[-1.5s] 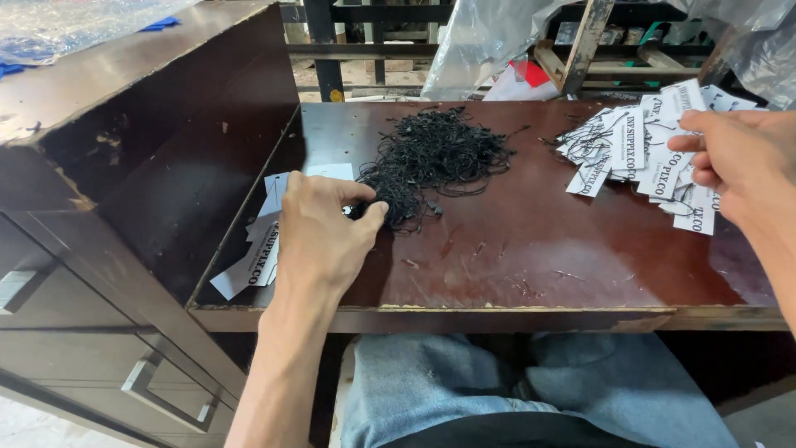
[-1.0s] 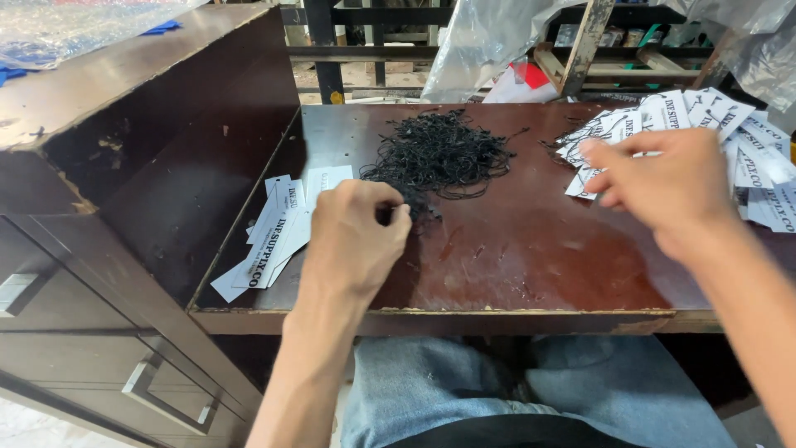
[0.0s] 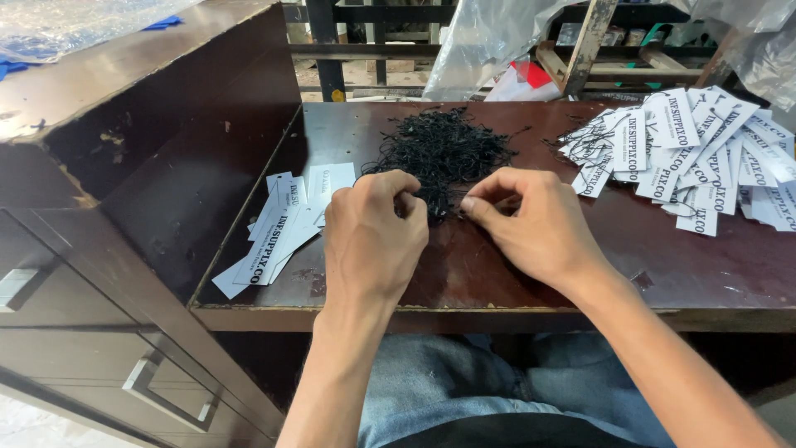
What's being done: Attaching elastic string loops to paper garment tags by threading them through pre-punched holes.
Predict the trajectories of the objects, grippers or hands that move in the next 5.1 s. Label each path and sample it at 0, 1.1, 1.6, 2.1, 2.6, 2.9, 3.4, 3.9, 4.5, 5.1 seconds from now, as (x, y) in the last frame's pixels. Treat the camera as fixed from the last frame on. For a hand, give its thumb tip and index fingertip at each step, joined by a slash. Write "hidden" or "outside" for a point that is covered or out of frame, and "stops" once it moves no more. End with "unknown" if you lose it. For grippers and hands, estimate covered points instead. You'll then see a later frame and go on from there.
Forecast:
white printed garment tag: (262, 253) hidden (283, 219) (348, 191) (410, 169) (434, 182) (435, 165) (478, 167) (425, 161) (435, 139)
black elastic string loop: (455, 210) (470, 193) (507, 207) (496, 207) (473, 195) (480, 192) (472, 202) (512, 210) (482, 206) (485, 203)
left hand: (401, 199)/(420, 183) (309, 221)/(293, 197) (294, 236)/(266, 198) (356, 199)/(240, 148) (406, 179)/(369, 150) (462, 187)/(446, 210) (476, 177)/(457, 169) (516, 190)/(509, 177) (445, 163)/(454, 161) (443, 132)/(450, 165)
right hand: (470, 204)/(467, 198) (490, 201)/(493, 186) (557, 212)/(550, 214) (517, 196)/(512, 192) (483, 185)/(483, 196) (489, 171)/(489, 163) (471, 201)/(476, 200) (488, 167)/(475, 163) (490, 200)/(482, 195) (481, 190)/(475, 177)

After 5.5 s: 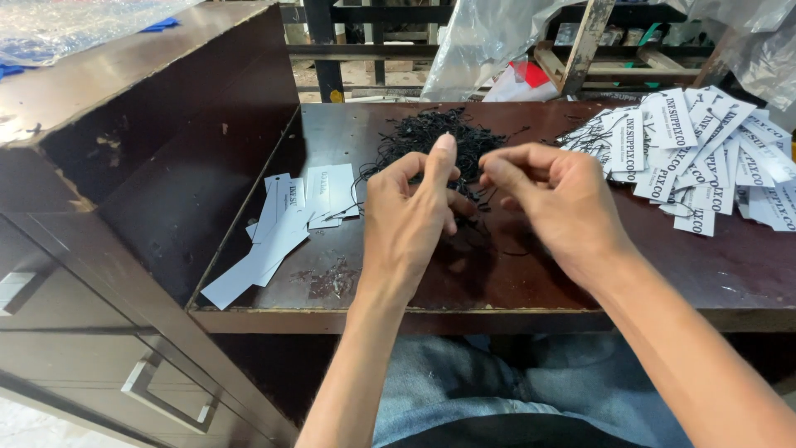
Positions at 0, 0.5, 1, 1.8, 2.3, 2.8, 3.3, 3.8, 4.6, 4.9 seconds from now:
white printed garment tag: (445, 157) (465, 176) (483, 166) (472, 183) (463, 199) (457, 224) (473, 216) (419, 203) (446, 179) (487, 153)
black elastic string loop: (485, 193) (483, 180) (486, 193) (487, 192) (479, 184) (471, 176) (463, 170) (460, 160) (416, 148) (468, 115)
left hand: (450, 137)/(461, 188) (491, 170)/(463, 167) (480, 157)/(481, 171) (475, 178)/(476, 173) (462, 170)/(465, 179) (455, 179)/(462, 174) (450, 178)/(449, 180) (388, 174)/(383, 176) (416, 149)/(406, 155) (424, 144)/(420, 150)
right hand: (484, 168)/(478, 162) (481, 164)/(470, 170) (482, 171)/(464, 171) (484, 173)/(469, 179) (472, 177)/(463, 161) (466, 183)/(460, 172) (477, 171)/(473, 164) (533, 168)/(529, 163) (497, 221)/(484, 211) (526, 203)/(509, 196)

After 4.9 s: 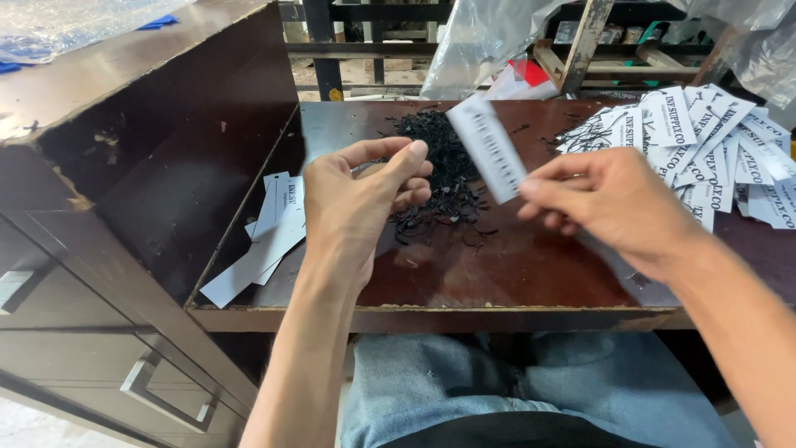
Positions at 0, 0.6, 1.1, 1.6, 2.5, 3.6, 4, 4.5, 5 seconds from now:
white printed garment tag: (488, 149) (705, 122) stops
white printed garment tag: hidden hidden hidden hidden hidden (297, 195) (297, 177) (339, 169) (423, 205)
black elastic string loop: hidden hidden hidden (475, 197) (502, 180) (497, 174) (491, 175) (491, 186) (491, 187)
left hand: (424, 141)/(419, 148) (408, 188)/(417, 193) (397, 191)/(411, 184) (296, 199)/(294, 184) (320, 154)/(321, 149) (288, 206)/(282, 194) (266, 186)/(281, 193) (322, 169)/(330, 182) (422, 191)/(433, 168)
right hand: (526, 200)/(509, 193) (674, 137)/(687, 161) (497, 194)/(497, 184) (488, 206)/(481, 194) (518, 177)/(522, 163) (514, 170)/(504, 162) (503, 176)/(502, 157) (498, 186)/(509, 173) (499, 186)/(497, 171)

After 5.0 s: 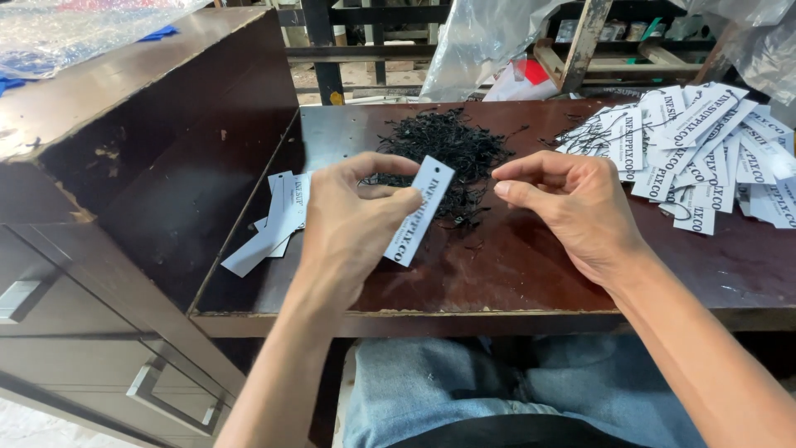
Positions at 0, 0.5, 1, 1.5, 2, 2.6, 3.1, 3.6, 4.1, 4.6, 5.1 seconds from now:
white printed garment tag: (419, 212) (469, 216) (479, 200) (488, 196) (479, 218) (467, 225) (431, 192) (401, 184) (384, 178) (367, 177) (350, 178)
black elastic string loop: (488, 192) (495, 195) (485, 188) (488, 186) (490, 183) (492, 181) (472, 155) (459, 148) (451, 145) (449, 143) (451, 136)
left hand: (418, 198)/(428, 175) (470, 197)/(484, 186) (473, 195)/(484, 186) (482, 189)/(500, 189) (482, 194)/(492, 194) (490, 200)/(495, 175) (447, 162)/(447, 132) (417, 152)/(424, 135) (398, 146)/(405, 130) (380, 144)/(388, 127) (361, 145)/(370, 131)
right hand: (496, 190)/(494, 176) (492, 195)/(489, 167) (491, 192)/(495, 163) (490, 197)/(490, 176) (489, 198)/(489, 182) (498, 183)/(497, 177) (508, 168)/(505, 164) (510, 167)/(510, 165) (514, 164)/(516, 163) (521, 160)/(523, 159) (553, 145)/(556, 146)

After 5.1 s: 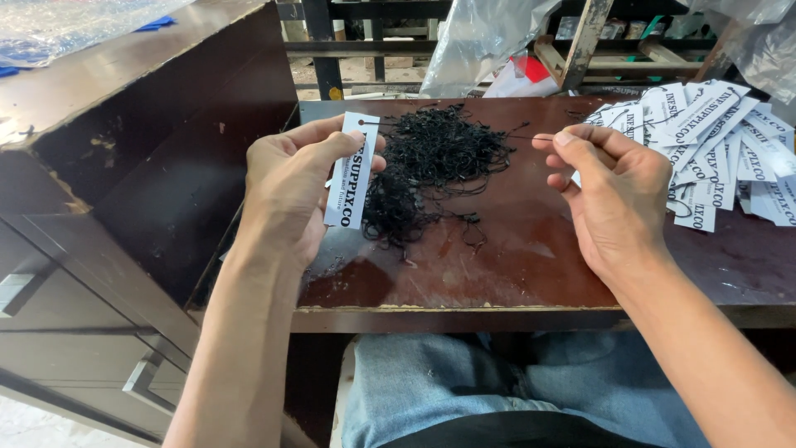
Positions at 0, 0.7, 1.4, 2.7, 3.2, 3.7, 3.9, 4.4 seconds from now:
white printed garment tag: (352, 171) (368, 172) (404, 164) (669, 119) (663, 114) stops
white printed garment tag: (259, 242) (259, 242) (259, 242) hidden hidden (276, 210) (273, 199) (318, 213)
black elastic string loop: (453, 131) (464, 136) (419, 120) hidden hidden hidden hidden hidden
left hand: (363, 138)/(372, 124) (391, 143)/(394, 126) (416, 130)/(423, 123) (282, 188)/(297, 186) (286, 235)/(264, 211) (259, 214)/(270, 237) (244, 214)/(259, 238) (317, 204)/(314, 193)
right hand: (556, 140)/(559, 141) (556, 140)/(556, 141) (483, 167)/(474, 163) (694, 113)/(702, 134) (519, 187)/(525, 204) (484, 215)/(478, 218) (463, 229)/(465, 218) (384, 246)/(377, 224)

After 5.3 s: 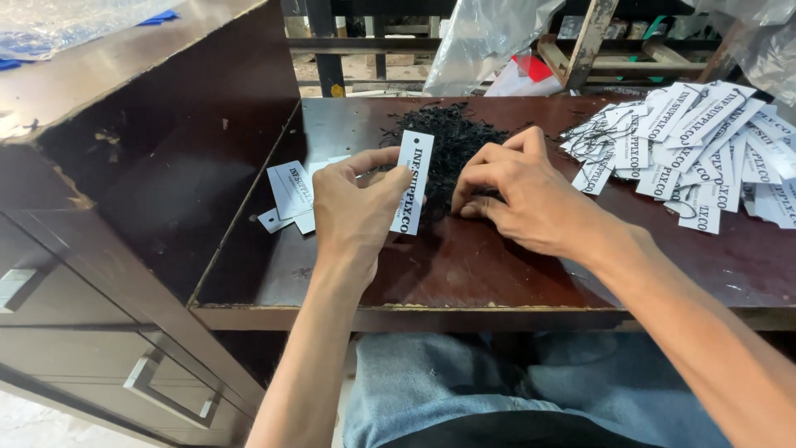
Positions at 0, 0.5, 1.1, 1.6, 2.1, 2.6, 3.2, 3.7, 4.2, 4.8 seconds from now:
white printed garment tag: (409, 183) (426, 197) (443, 214) (445, 219) (443, 227) (443, 212) (431, 191) (415, 172) (397, 167) (387, 162)
black elastic string loop: (455, 212) (462, 194) (476, 193) (470, 182) (460, 183) (466, 170) (464, 152) (467, 142) (467, 141) (474, 141)
left hand: (406, 181)/(414, 157) (423, 190)/(432, 156) (447, 186)/(458, 163) (448, 194)/(457, 172) (450, 193)/(459, 181) (449, 183)/(458, 162) (437, 155)/(443, 155) (418, 138)/(424, 137) (400, 131)/(404, 127) (391, 125)/(396, 121)
right hand: (458, 206)/(460, 213) (464, 174)/(457, 175) (475, 180)/(485, 137) (481, 177)/(484, 150) (455, 186)/(456, 170) (465, 163)/(468, 154) (481, 151)/(482, 132) (506, 159)/(507, 142) (529, 160)/(531, 146) (554, 166)/(556, 153)

